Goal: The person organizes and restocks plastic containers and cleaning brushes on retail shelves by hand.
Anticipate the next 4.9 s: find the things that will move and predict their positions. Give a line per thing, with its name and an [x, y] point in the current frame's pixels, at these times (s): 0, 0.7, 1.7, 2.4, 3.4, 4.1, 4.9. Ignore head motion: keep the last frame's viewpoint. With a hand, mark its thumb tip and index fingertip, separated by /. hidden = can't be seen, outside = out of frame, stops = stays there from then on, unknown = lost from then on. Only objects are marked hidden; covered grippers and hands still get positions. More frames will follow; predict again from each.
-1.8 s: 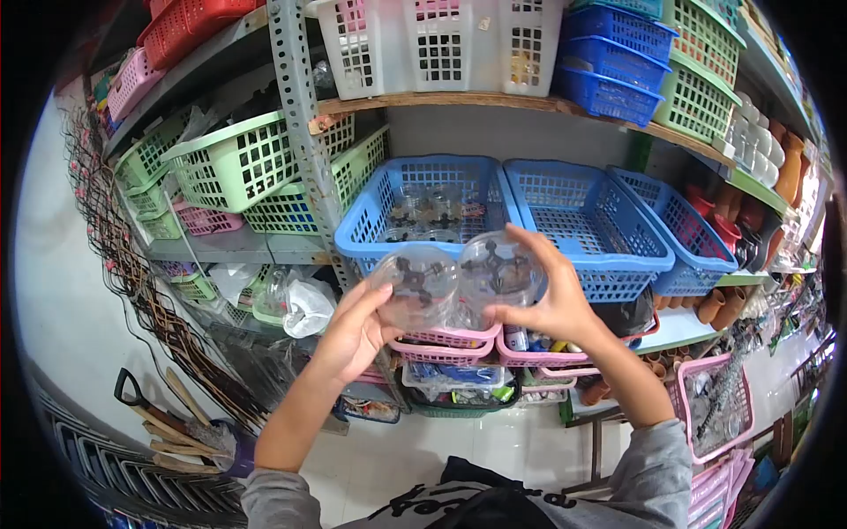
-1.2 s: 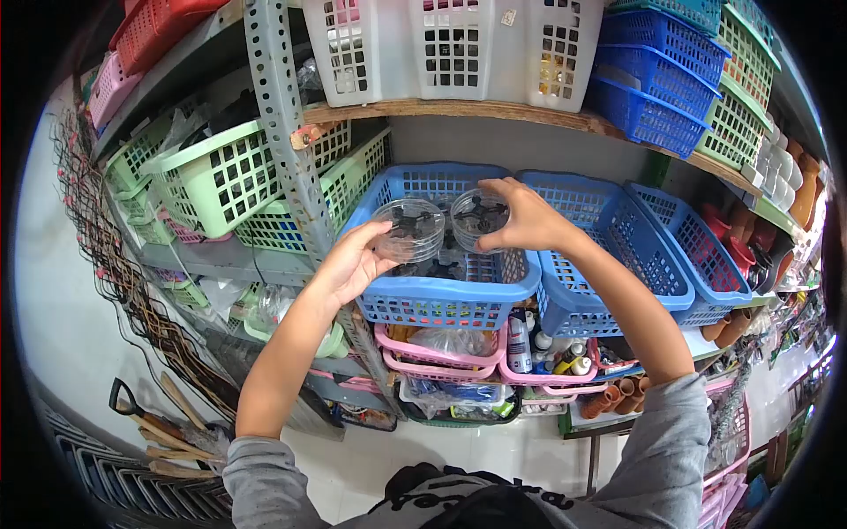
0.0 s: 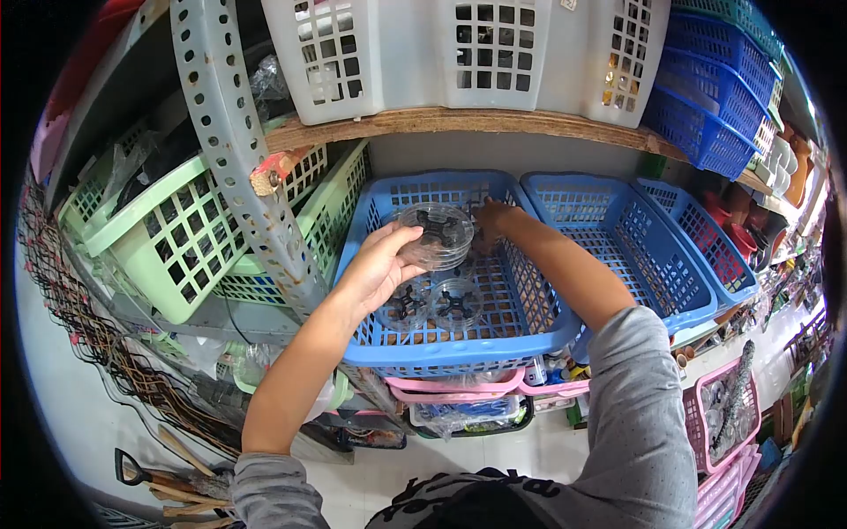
clear round plastic container with black insert: [434, 235] [433, 236] [452, 243] [487, 252] [487, 258] [487, 267] hidden
left hand: [416, 229]/[429, 225] [415, 228]/[426, 225] [432, 230]/[444, 233] [438, 285]/[428, 247] [439, 290]/[432, 259] [448, 288]/[440, 255] [581, 482]/[604, 453]
right hand: [478, 253]/[479, 211] [491, 233]/[481, 216] [470, 275]/[434, 217] [501, 272]/[491, 238] [504, 277]/[484, 242] [488, 288]/[483, 243] [603, 474]/[620, 455]

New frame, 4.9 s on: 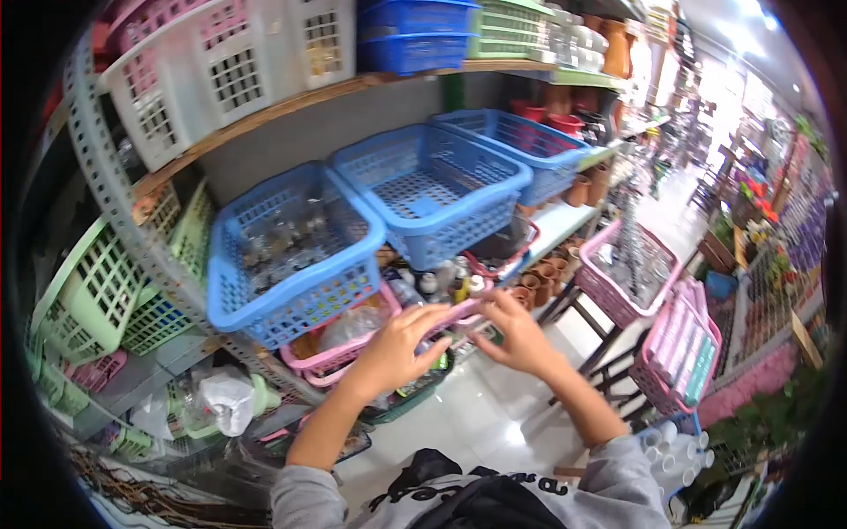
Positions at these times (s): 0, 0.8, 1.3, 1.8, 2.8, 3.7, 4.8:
gray fluffy duster: [631, 241] [631, 241] [631, 241] [635, 234] [687, 262] [693, 238] [683, 223]
clear round plastic container with black insert: hidden [658, 271] [658, 271] [658, 271] [660, 270] [664, 245] [657, 249]
left hand: [447, 345]/[450, 312] [461, 452]/[453, 457] [490, 386]/[486, 388] [596, 273]/[599, 270] [658, 284]/[655, 255] [663, 263]/[660, 234] [648, 239]/[654, 246]
right hand: [475, 336]/[476, 312] [532, 511]/[532, 512] [578, 411]/[576, 414] [634, 273]/[643, 269] [673, 297]/[674, 298] [675, 246]/[676, 252] [673, 246]/[672, 254]

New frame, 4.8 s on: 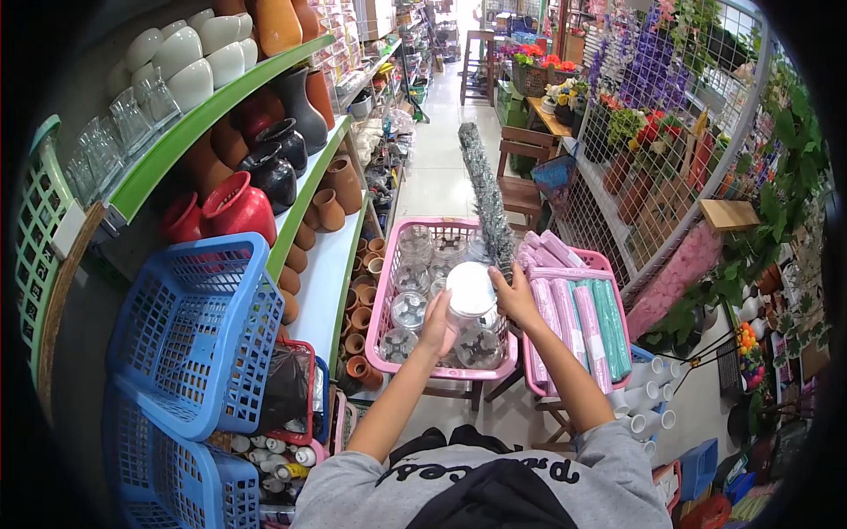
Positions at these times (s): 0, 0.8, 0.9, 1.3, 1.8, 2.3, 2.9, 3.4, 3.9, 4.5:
gray fluffy duster: [487, 205] [440, 247] [442, 245] [454, 238] [448, 249] [434, 258] [451, 248] [435, 247] [438, 230] [454, 222]
clear round plastic container with black insert: [470, 291] [420, 257] [417, 249] [426, 245] [413, 244] [413, 247] [424, 248] [421, 244] [412, 238] [429, 246]
left hand: [447, 288]/[463, 281] [407, 248]/[413, 246] [409, 245]/[415, 243] [420, 250]/[422, 242] [424, 254]/[414, 237] [426, 255]/[414, 235] [436, 256]/[423, 237] [429, 254]/[414, 233] [419, 247]/[408, 232] [443, 252]/[430, 230]
right hand: [492, 267]/[497, 269] [501, 319]/[507, 312] [497, 328]/[502, 321] [507, 321]/[513, 314] [509, 331]/[513, 322] [499, 338]/[506, 333] [507, 331]/[513, 323] [490, 313]/[499, 307] [495, 300]/[502, 296] [495, 303]/[497, 277]

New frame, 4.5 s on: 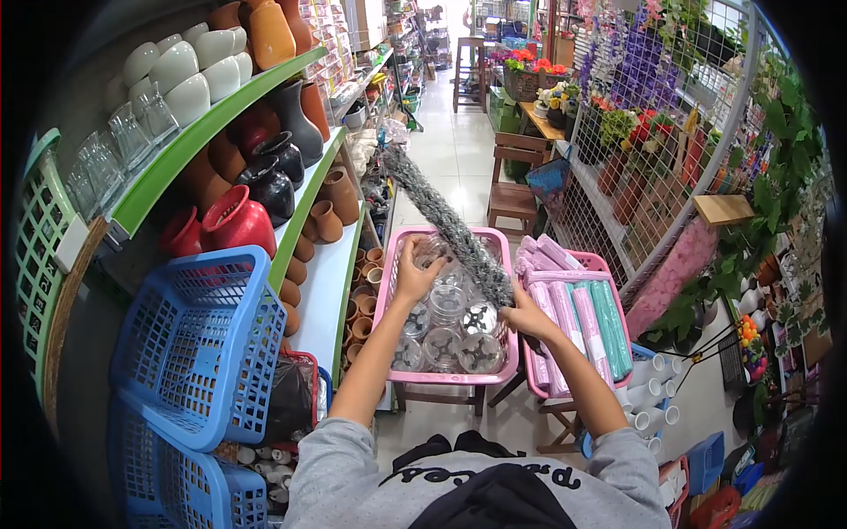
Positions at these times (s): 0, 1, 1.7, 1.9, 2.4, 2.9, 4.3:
gray fluffy duster: [451, 230] [445, 235] [452, 242] [443, 256] [432, 254] [477, 237] [440, 240]
clear round plastic container with black insert: [427, 254] [417, 247] [423, 250] [420, 252] [436, 241] [436, 248] [409, 241]
left hand: [442, 259]/[427, 238] [429, 251]/[415, 230] [439, 257]/[426, 234] [444, 278]/[432, 260] [437, 268]/[431, 237] [435, 260]/[423, 238] [376, 228]/[411, 221]
right hand: [494, 308]/[495, 283] [475, 280]/[468, 244] [480, 290]/[479, 254] [473, 301]/[470, 265] [477, 305]/[466, 269] [492, 283]/[496, 252] [471, 273]/[472, 239]

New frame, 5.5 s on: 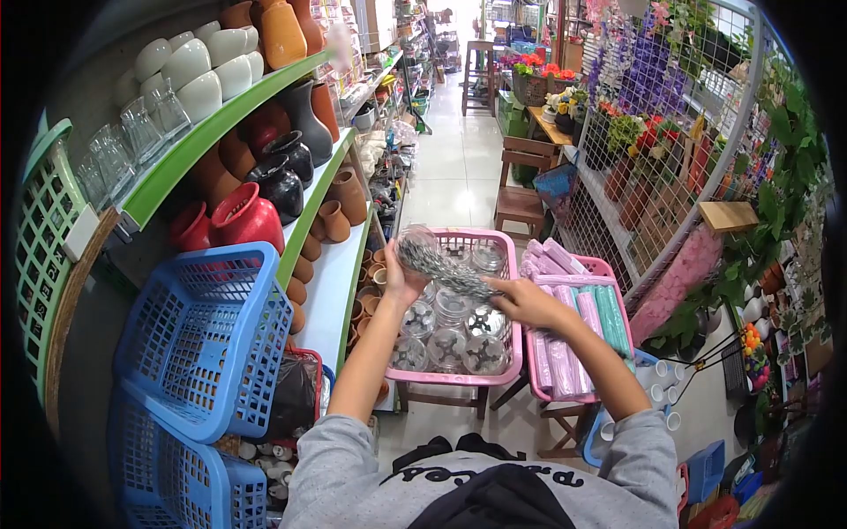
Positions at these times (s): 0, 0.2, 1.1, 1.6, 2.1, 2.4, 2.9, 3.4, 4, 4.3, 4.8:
gray fluffy duster: [463, 278] [471, 269] [492, 279] [484, 278] [477, 287] [507, 283] [552, 276] [545, 282] [518, 275] [522, 274] [512, 279]
clear round plastic container with black insert: [418, 250] [424, 253] [427, 257] [439, 259] [435, 251] [436, 251] [499, 277] [509, 288] [492, 286] stops
clear round plastic container with black insert: [453, 305] [453, 305] [453, 305] [453, 305] [453, 305] [453, 305] [453, 305] [453, 305] [457, 301] [455, 303] [446, 288]
left hand: [392, 237]/[425, 229] [400, 238]/[425, 234] [405, 245]/[433, 239] [413, 246]/[447, 246] [410, 238]/[443, 231] [411, 238]/[438, 234] [511, 293]/[487, 256] [515, 310]/[497, 263] [469, 310]/[456, 273] [457, 325]/[445, 283] [449, 309]/[432, 269]
right hand: [492, 297]/[481, 275] [501, 293]/[491, 272] [527, 295]/[515, 274] [513, 305]/[506, 281] [509, 314]/[499, 289] [539, 308]/[529, 283] [561, 297]/[563, 274] [552, 305]/[554, 286] [524, 295]/[526, 275] [522, 289]/[530, 272] [515, 292]/[521, 274]

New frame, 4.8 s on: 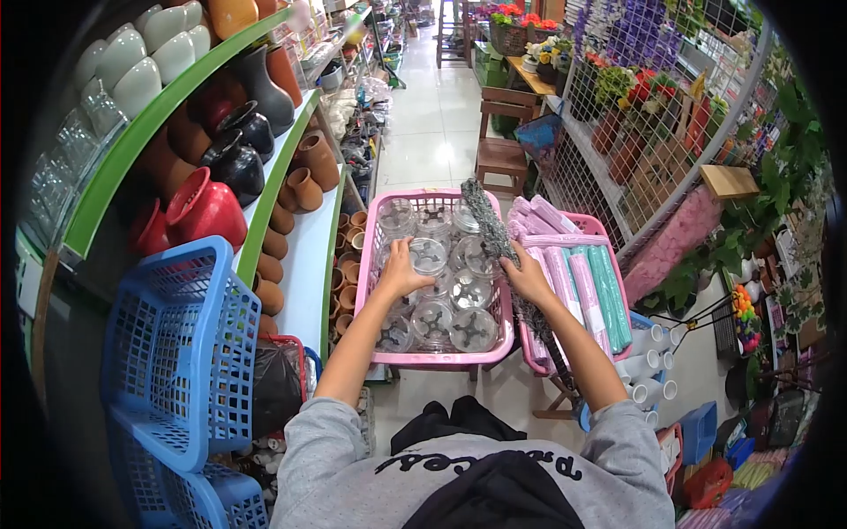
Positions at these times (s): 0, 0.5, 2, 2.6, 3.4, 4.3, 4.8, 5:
gray fluffy duster: [499, 245] [473, 215] [426, 221] [430, 227] [428, 205] [454, 212] [477, 188] [433, 224]
clear round plastic container with black insert: [426, 257] [437, 235] [407, 209] [400, 216] [414, 220] [413, 219] [417, 210] [410, 220]
left hand: [430, 281]/[409, 237] [456, 266]/[414, 212] [370, 204]/[403, 189] [413, 225]/[400, 197] [429, 232]/[417, 205] [427, 233]/[408, 216] [423, 225]/[396, 208] [423, 236]/[403, 206]
right hand: [503, 260]/[509, 239] [460, 236]/[463, 224] [456, 264]/[445, 225] [461, 264]/[452, 225] [449, 232]/[449, 202] [468, 244]/[469, 212] [483, 217]/[479, 192] [460, 251]/[456, 221]

